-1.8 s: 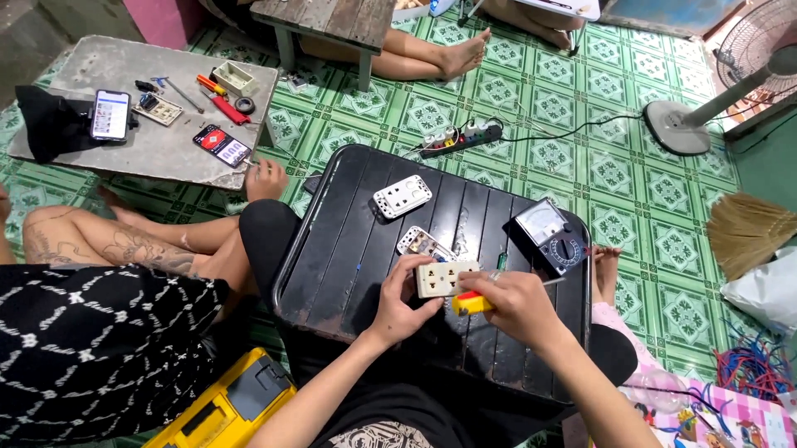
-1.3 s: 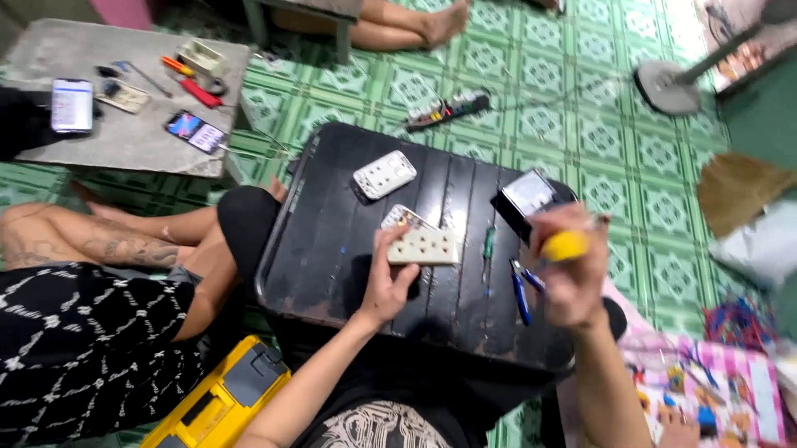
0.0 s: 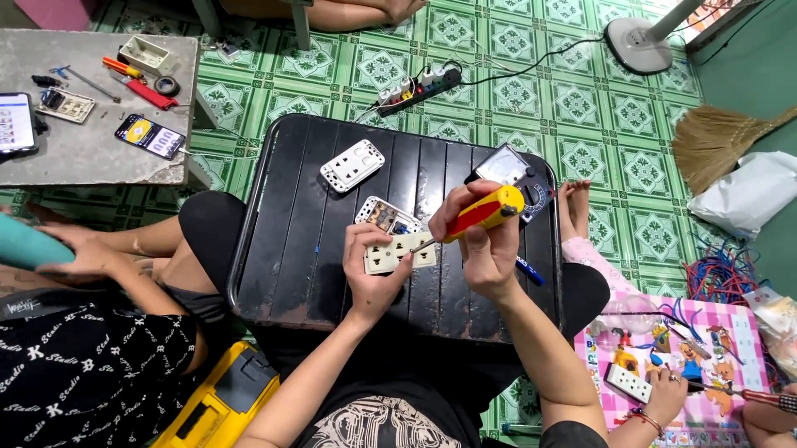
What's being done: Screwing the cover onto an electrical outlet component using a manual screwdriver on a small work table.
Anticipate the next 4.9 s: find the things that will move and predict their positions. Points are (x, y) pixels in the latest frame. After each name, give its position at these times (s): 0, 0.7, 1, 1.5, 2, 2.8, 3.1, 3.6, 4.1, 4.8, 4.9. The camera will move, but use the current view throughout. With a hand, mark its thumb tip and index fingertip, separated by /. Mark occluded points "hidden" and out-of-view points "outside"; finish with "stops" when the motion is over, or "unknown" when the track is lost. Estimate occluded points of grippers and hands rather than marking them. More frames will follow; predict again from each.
yellow and red screwdriver: (476, 217) (515, 157) (487, 156) (486, 165) (483, 168) (492, 163) stops
cream triple outlet: (400, 254) (433, 201) (424, 201) (433, 208) stops
left hand: (413, 250)/(390, 243) (443, 200)/(425, 185) (439, 204)/(418, 184) (449, 227)/(422, 196) (451, 229)/(420, 202) stops
right hand: (478, 229)/(471, 189) (539, 166)/(571, 113) (488, 159)/(523, 116) (503, 152)/(498, 134) (498, 149)/(496, 134) (517, 145)/(514, 124) (514, 144)/(504, 129) (517, 147)/(508, 126) (508, 152)/(509, 132) (502, 150)/(507, 135) (505, 153)/(505, 127)

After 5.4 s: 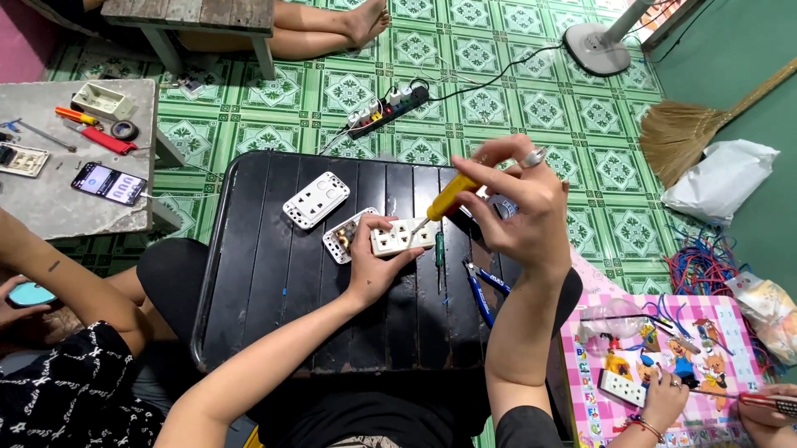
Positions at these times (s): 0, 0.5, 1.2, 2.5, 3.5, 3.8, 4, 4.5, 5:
yellow and red screwdriver: (447, 199) (445, 199) (441, 194) (439, 198) (431, 193) (442, 191) (451, 189) (438, 194) (434, 201)
right hand: (457, 189)/(455, 159) (464, 172)/(460, 158) (456, 179)/(452, 156) (455, 181)/(450, 154) (441, 182)/(442, 159) (447, 174)/(453, 151) (455, 168)/(476, 140) (449, 184)/(451, 162) (450, 195)/(451, 171)

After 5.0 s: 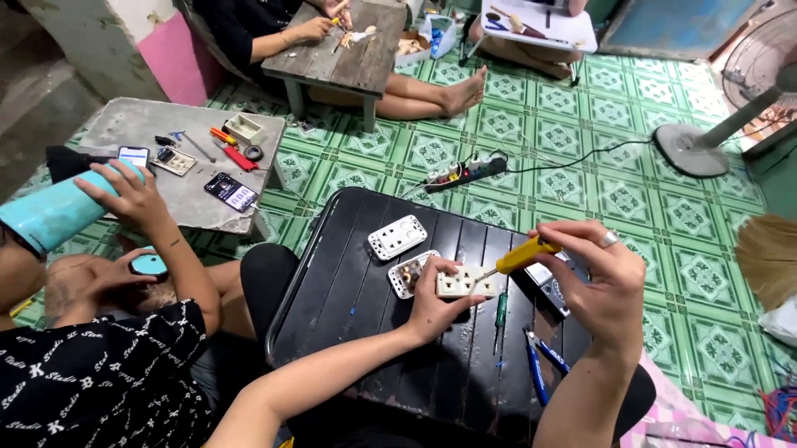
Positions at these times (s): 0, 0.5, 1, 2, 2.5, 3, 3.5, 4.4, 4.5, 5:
yellow and red screwdriver: (521, 255) (521, 258) (518, 260) (564, 363) (540, 363) (532, 362) (571, 372) (578, 390) stops
cream triple outlet: (468, 281) (468, 286) (467, 286) (479, 306) (454, 326) (444, 339) stops
left hand: (483, 299)/(452, 275) (481, 302)/(455, 276) (481, 302)/(455, 276) (489, 323)/(476, 295) (454, 344)/(458, 309) (439, 352)/(453, 320) (429, 303)/(437, 308) (489, 371)/(497, 354) (491, 376)/(498, 355) (489, 357)/(486, 350)
right hand: (536, 253)/(542, 231) (539, 258)/(546, 233) (537, 255)/(546, 231) (534, 382)/(549, 389) (517, 391)/(515, 382) (512, 385)/(516, 381) (539, 396)/(542, 389) (544, 396)/(547, 396) stops

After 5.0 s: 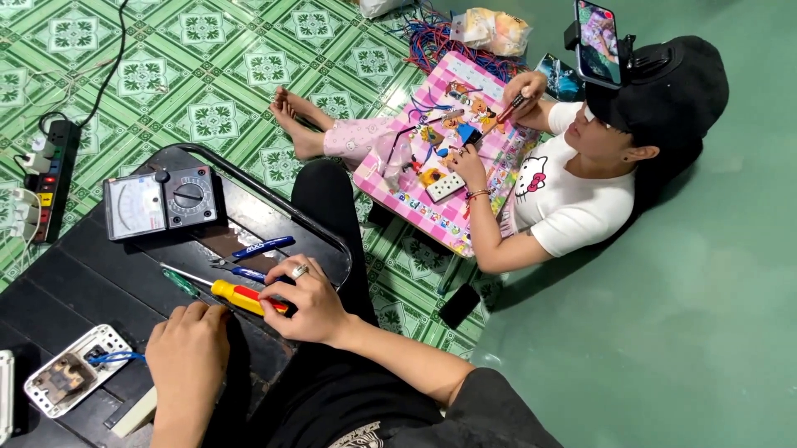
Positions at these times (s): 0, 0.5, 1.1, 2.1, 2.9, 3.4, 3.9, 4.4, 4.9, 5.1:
yellow and red screwdriver: (233, 294) (232, 293) (195, 325) (193, 367) stops
blue-handled cutting pliers: (253, 259) (253, 259) (253, 259) (258, 257) (190, 238) (158, 290) (145, 315) (150, 310) (163, 319) (171, 314)
left hand: (225, 318)/(219, 316) (221, 318)/(210, 325) (176, 329)/(170, 334) (100, 326)/(103, 319) (106, 331)/(102, 328) (60, 335)/(43, 336) (61, 342)/(44, 345) (63, 347)/(55, 349) (86, 343)/(69, 340) (101, 341)/(86, 337)
right hand: (262, 299)/(265, 298) (263, 298)/(265, 297) (262, 302)/(260, 305) (284, 283)/(272, 258) (203, 256)/(174, 250) (146, 290)/(132, 279) (135, 314)/(115, 324) (145, 313)/(129, 324) (138, 318)/(143, 337) (148, 314)/(155, 328)

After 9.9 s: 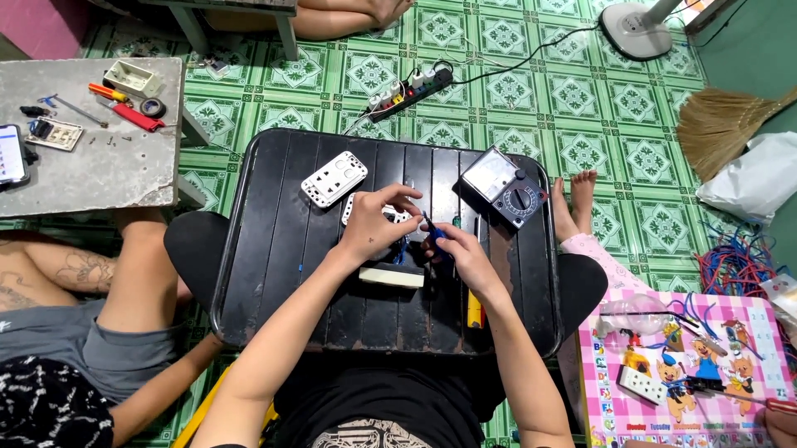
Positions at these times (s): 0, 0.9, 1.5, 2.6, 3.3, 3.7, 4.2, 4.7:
right hand: (437, 237)/(421, 229) (438, 238)/(423, 231) (437, 238)/(423, 232) (438, 236)/(423, 232) (437, 237)/(426, 245) (435, 237)/(426, 245) (447, 230)/(428, 216) (442, 231)/(425, 220)

